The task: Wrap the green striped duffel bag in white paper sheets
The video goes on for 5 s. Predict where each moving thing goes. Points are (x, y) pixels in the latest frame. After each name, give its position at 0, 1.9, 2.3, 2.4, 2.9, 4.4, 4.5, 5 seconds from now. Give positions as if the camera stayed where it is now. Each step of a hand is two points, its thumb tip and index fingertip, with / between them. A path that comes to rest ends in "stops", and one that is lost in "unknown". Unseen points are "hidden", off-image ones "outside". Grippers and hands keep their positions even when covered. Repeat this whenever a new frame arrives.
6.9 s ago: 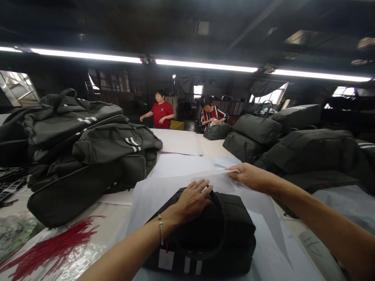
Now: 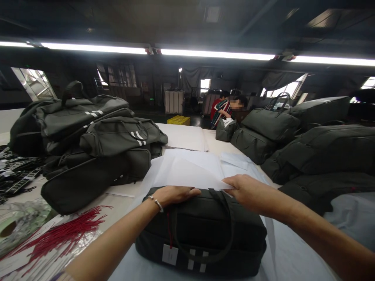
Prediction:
white paper sheet: (196, 173) (190, 176) (189, 175) (189, 176) (190, 174) (184, 192) (185, 197) (192, 227)
green duffel bag with white stripes and tag: (200, 233) (200, 232) (200, 231) (200, 233) (201, 233) (190, 269) stops
left hand: (200, 191)/(198, 196) (215, 193)/(225, 194) (220, 204)/(223, 198) (219, 205)/(223, 198) (217, 196)/(221, 188) (142, 185)/(148, 186) (137, 195)/(142, 199) (133, 238)/(142, 234)

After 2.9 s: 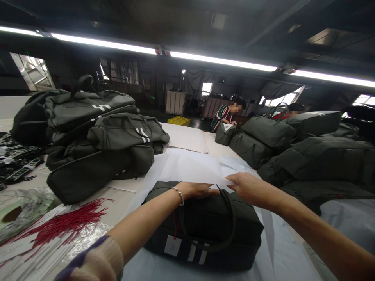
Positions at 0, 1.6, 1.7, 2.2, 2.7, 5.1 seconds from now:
white paper sheet: (196, 171) (192, 186) (192, 191) (197, 219) (194, 220) (214, 208)
green duffel bag with white stripes and tag: (202, 226) (192, 246) stops
left hand: (220, 192)/(223, 186) (152, 178)/(157, 179) (149, 186)/(152, 190) (142, 225)/(150, 223) (122, 203)/(126, 203) unknown

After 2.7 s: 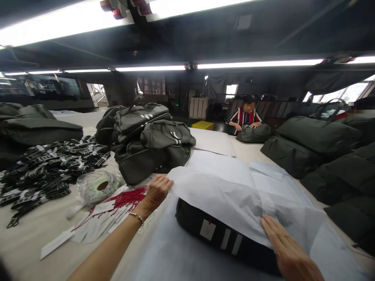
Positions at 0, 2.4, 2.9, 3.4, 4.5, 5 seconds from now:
white paper sheet: (229, 205) (247, 198) (247, 198) outside outside (236, 273)

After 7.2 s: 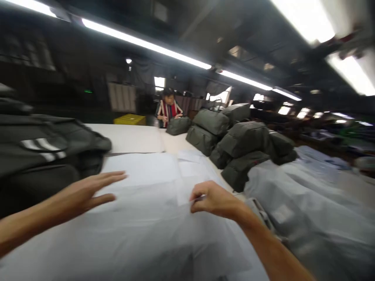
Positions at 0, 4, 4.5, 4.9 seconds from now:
white paper sheet: (155, 234) outside (101, 268) (109, 263)
right hand: (188, 213)/(187, 211) (176, 205)/(180, 210) (175, 205)/(183, 206) (176, 203)/(183, 203)

